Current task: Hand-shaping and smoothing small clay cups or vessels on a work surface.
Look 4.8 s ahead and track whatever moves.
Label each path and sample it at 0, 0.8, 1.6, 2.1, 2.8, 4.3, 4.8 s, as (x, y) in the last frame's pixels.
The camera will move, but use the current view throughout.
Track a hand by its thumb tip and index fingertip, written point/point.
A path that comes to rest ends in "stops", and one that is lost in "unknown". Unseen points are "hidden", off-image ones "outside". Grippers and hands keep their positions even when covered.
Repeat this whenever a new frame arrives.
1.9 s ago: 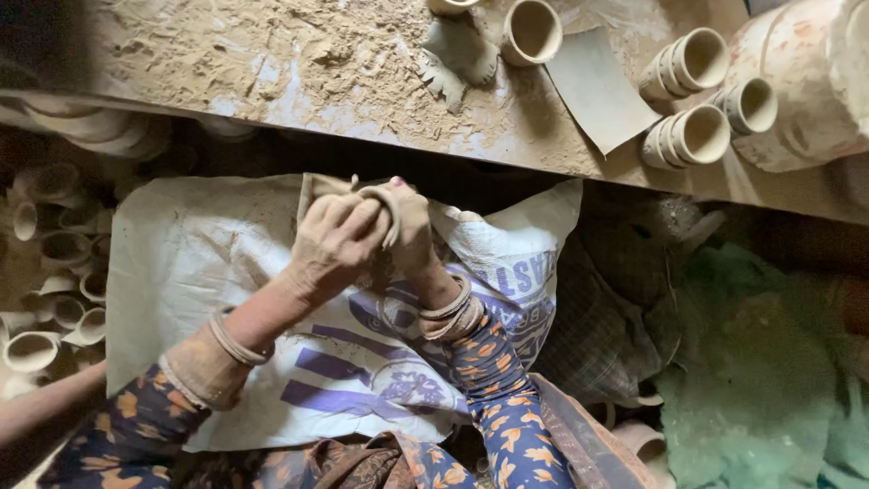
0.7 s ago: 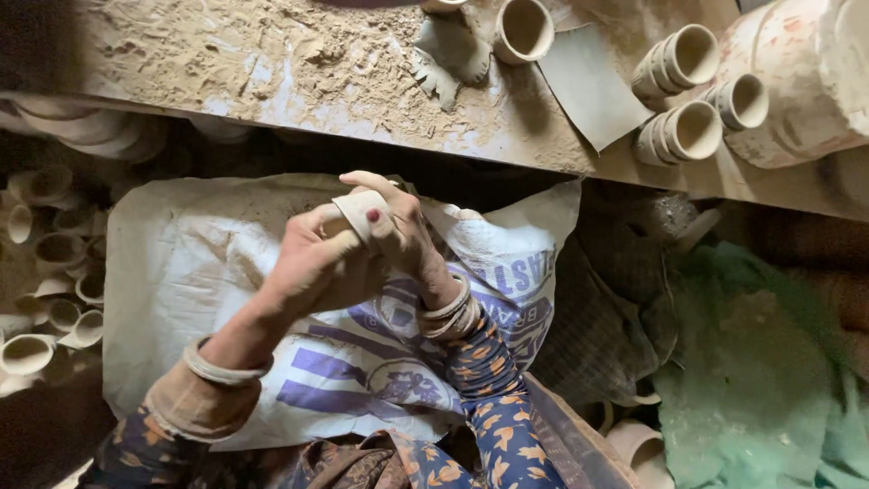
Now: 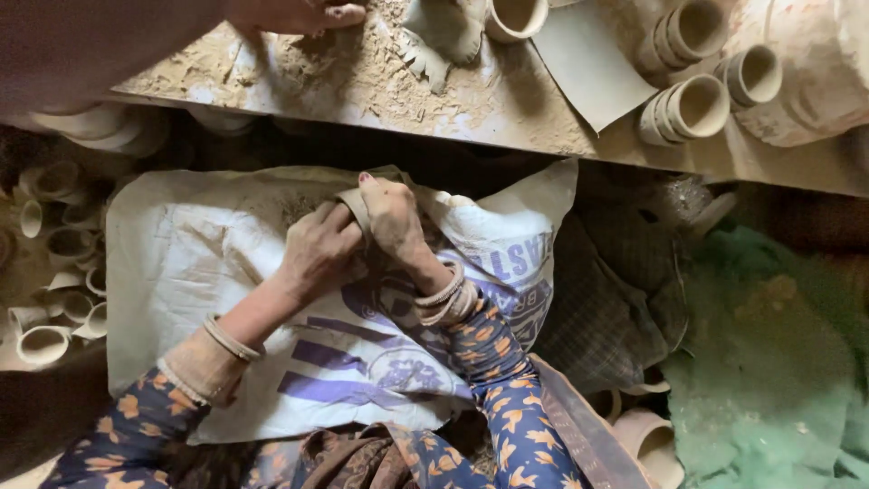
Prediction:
small clay cup: (361, 212) (359, 229) (341, 219) (388, 190) (367, 221) (364, 231) (383, 221)
folded sandpaper piece: (343, 260) (344, 275) (324, 270) (285, 183) (292, 196) (308, 204) (328, 209)
left hand: (366, 246)/(360, 231) (364, 254)/(375, 235) (347, 233)/(351, 214) (306, 192)/(310, 174) (330, 218)/(324, 184) (299, 229)/(300, 187) (370, 245)/(375, 200)
right hand: (365, 176)/(358, 197) (357, 214)/(349, 197) (342, 204)/(341, 200) (357, 201)/(390, 158) (355, 216)/(354, 195) (337, 235)/(356, 201) (370, 206)/(366, 193)

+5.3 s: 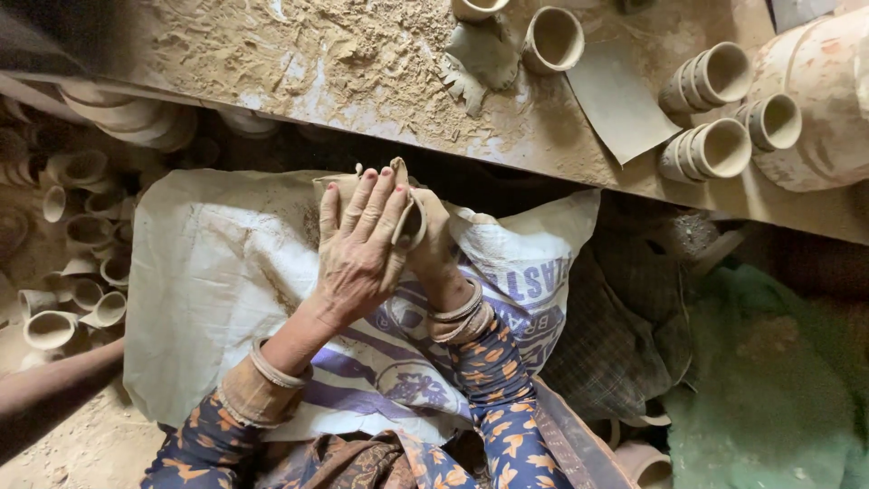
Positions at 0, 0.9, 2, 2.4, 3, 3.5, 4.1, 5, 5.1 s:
folded sandpaper piece: (356, 194) (386, 196) (395, 196) (348, 186) (319, 195) (354, 195) (365, 204) (392, 209) (383, 207)
left hand: (398, 232)/(394, 183) (409, 236)/(410, 189) (401, 245)/(403, 204) (332, 212)/(344, 169) (308, 232)/(315, 181) (344, 235)/(352, 185) (351, 240)/(360, 193) (395, 249)/(393, 198) (388, 239)/(389, 189)
right hand: (391, 210)/(398, 197) (398, 194)/(397, 192) (412, 198)/(412, 204) (395, 214)/(385, 207) (423, 209)/(393, 207) (442, 178)/(386, 184) (441, 193)/(404, 196) (417, 207)/(396, 198) (411, 213)/(395, 202)

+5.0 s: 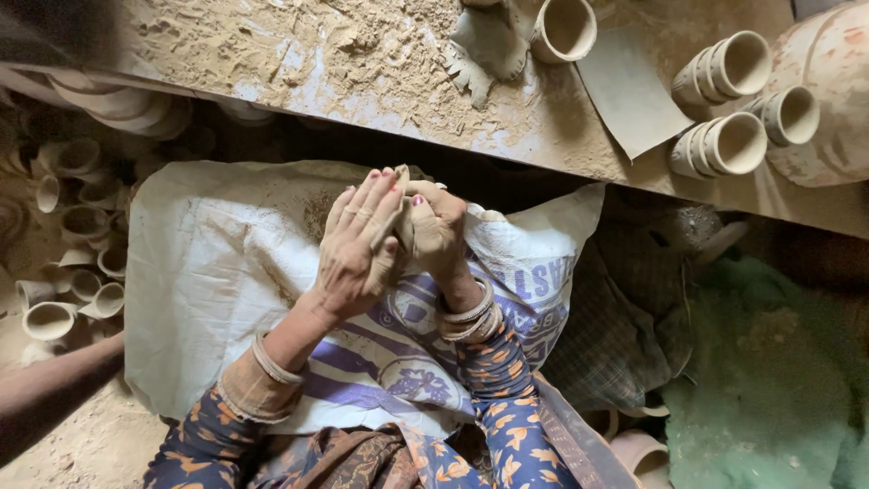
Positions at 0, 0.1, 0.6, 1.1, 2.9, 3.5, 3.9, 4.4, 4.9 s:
small clay cup: (413, 224) (405, 227) (418, 215) (401, 228) (399, 220) (417, 202) (420, 222) (421, 220) (416, 211)
folded sandpaper piece: (394, 201) (384, 199) (370, 216) (363, 212) (383, 214) (306, 203) (311, 203) (356, 221) (338, 193)
left hand: (396, 242)/(394, 190) (389, 232)/(390, 180) (401, 249)/(401, 202) (361, 243)/(367, 194) (397, 227)/(403, 173) (293, 199)/(303, 159) (382, 247)/(399, 226) (402, 262)/(424, 233) (397, 248)/(411, 226)
right hand: (419, 199)/(397, 189) (413, 205)/(396, 193) (408, 194)/(401, 192) (415, 205)/(399, 195) (408, 197)/(369, 195) (464, 184)/(404, 169) (448, 186)/(400, 191) (429, 194)/(403, 197) (416, 194)/(399, 195)

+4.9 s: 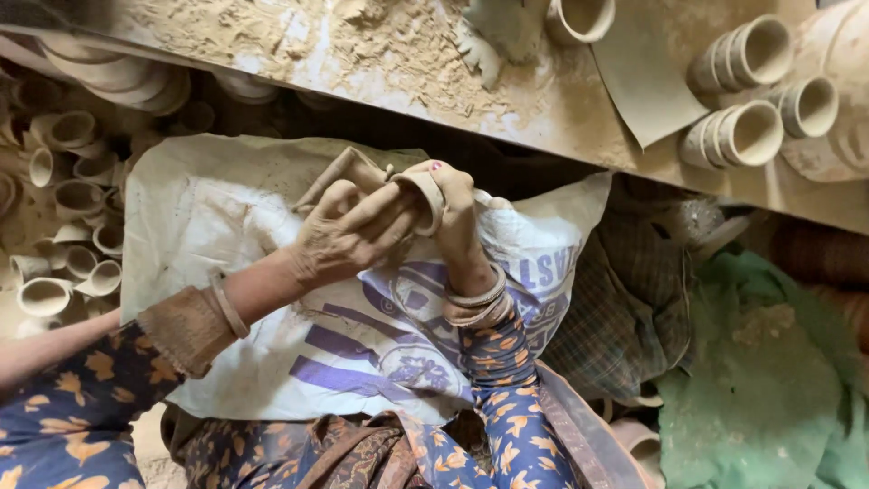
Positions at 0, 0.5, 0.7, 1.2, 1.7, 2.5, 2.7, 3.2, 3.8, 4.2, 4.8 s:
small clay cup: (421, 200) (438, 206) (437, 208) (433, 206) (419, 188) (415, 194) (405, 195) (405, 201) (424, 190) (418, 204) (411, 191)
folded sandpaper piece: (341, 179) (329, 205) (350, 222) (395, 233) (376, 206) (422, 242) (374, 215) (358, 209) (394, 218) (360, 199) (378, 210)
left hand: (400, 237)/(416, 215) (336, 230)/(355, 188) (344, 230)/(363, 194) (411, 248)/(426, 207) (409, 225)/(420, 195) (420, 247)/(431, 206) (417, 253)/(425, 219) (401, 237)/(412, 219) (413, 233)/(425, 206) (407, 241)/(430, 222) (408, 225)/(416, 201)
right hand: (421, 183)/(403, 183) (470, 169)/(422, 181) (463, 179)/(423, 185) (452, 186)/(422, 173) (425, 189)/(412, 161) (448, 163)/(416, 165) (419, 176)/(396, 174) (420, 181)/(398, 177) (431, 182)/(409, 170) (445, 176)/(407, 181) (414, 180)/(399, 170)

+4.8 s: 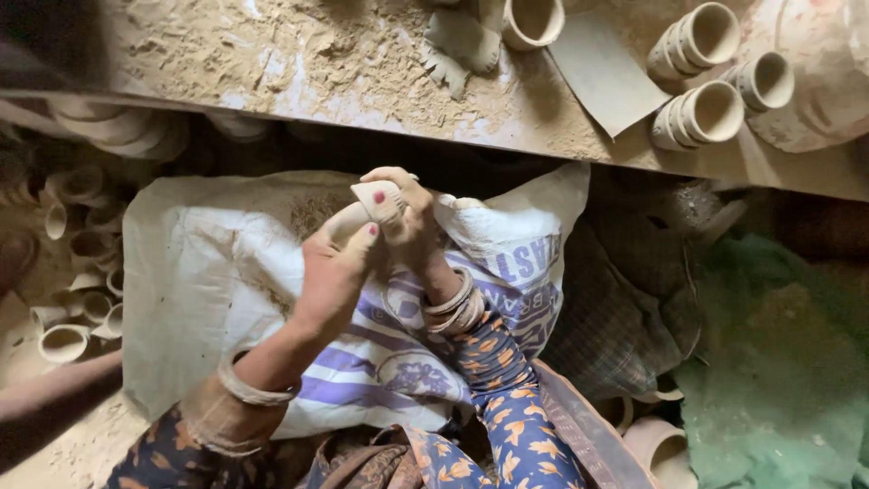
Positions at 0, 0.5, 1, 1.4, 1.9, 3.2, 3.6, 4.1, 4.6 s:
small clay cup: (379, 204) (391, 203) (397, 188) (355, 191) (352, 209) (422, 224) (413, 231) (409, 224) (400, 223)
folded sandpaper piece: (350, 225) (384, 242) (292, 228) (276, 231) (316, 229) (322, 234) (334, 233) (338, 217) (400, 253)
left hand: (380, 237)/(387, 213) (385, 256)/(395, 219) (260, 228)/(284, 188) (258, 215)/(290, 204) (280, 213)/(316, 189) (324, 246)/(318, 214) (399, 256)/(399, 224) (397, 255)/(400, 231) (403, 258)/(409, 243)
right hand: (378, 192)/(366, 185) (410, 179)/(380, 184) (423, 160)/(379, 168) (346, 223)/(352, 187) (350, 240)/(352, 203) (455, 194)/(407, 196) (436, 201)/(399, 203) (426, 192)/(396, 197) (421, 194)/(393, 198)

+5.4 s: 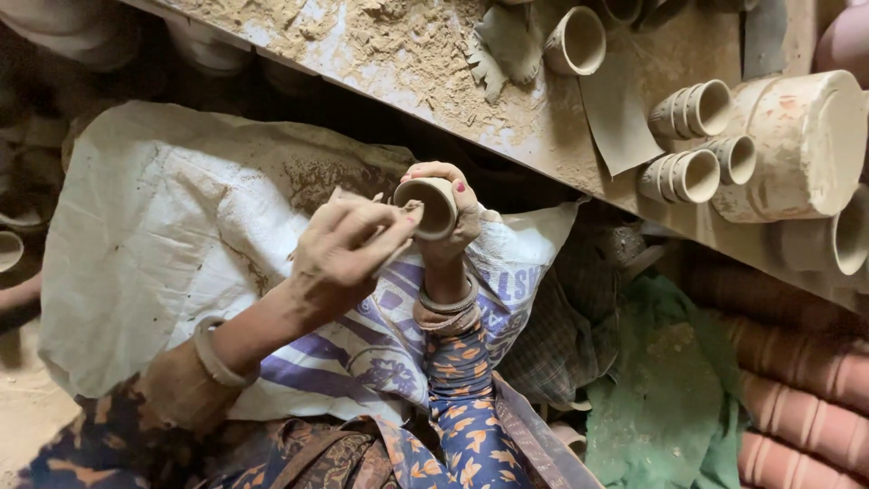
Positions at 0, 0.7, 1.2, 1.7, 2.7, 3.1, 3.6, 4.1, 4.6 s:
small clay cup: (425, 209) (421, 199) (415, 200) (422, 200) (411, 193) (402, 198) (395, 200) (399, 153) (362, 196)
folded sandpaper piece: (356, 208) (349, 170) (342, 175) (303, 195) (332, 169) (320, 194) (316, 187) (355, 178) (361, 194)
left hand: (397, 241)/(413, 218) (395, 226)/(414, 203) (394, 226)/(415, 202) (313, 203)/(325, 168) (393, 228)/(409, 202) (384, 241)/(404, 218) (387, 236)/(406, 208) (393, 224)/(409, 170) (396, 203)/(395, 155)
right hand: (468, 184)/(423, 173) (418, 184)/(419, 172) (417, 185)/(424, 176) (396, 194)/(425, 173) (414, 178)/(413, 173) (408, 182)/(401, 175) (420, 170)/(385, 176) (431, 135)/(387, 132) (385, 187)/(357, 159)

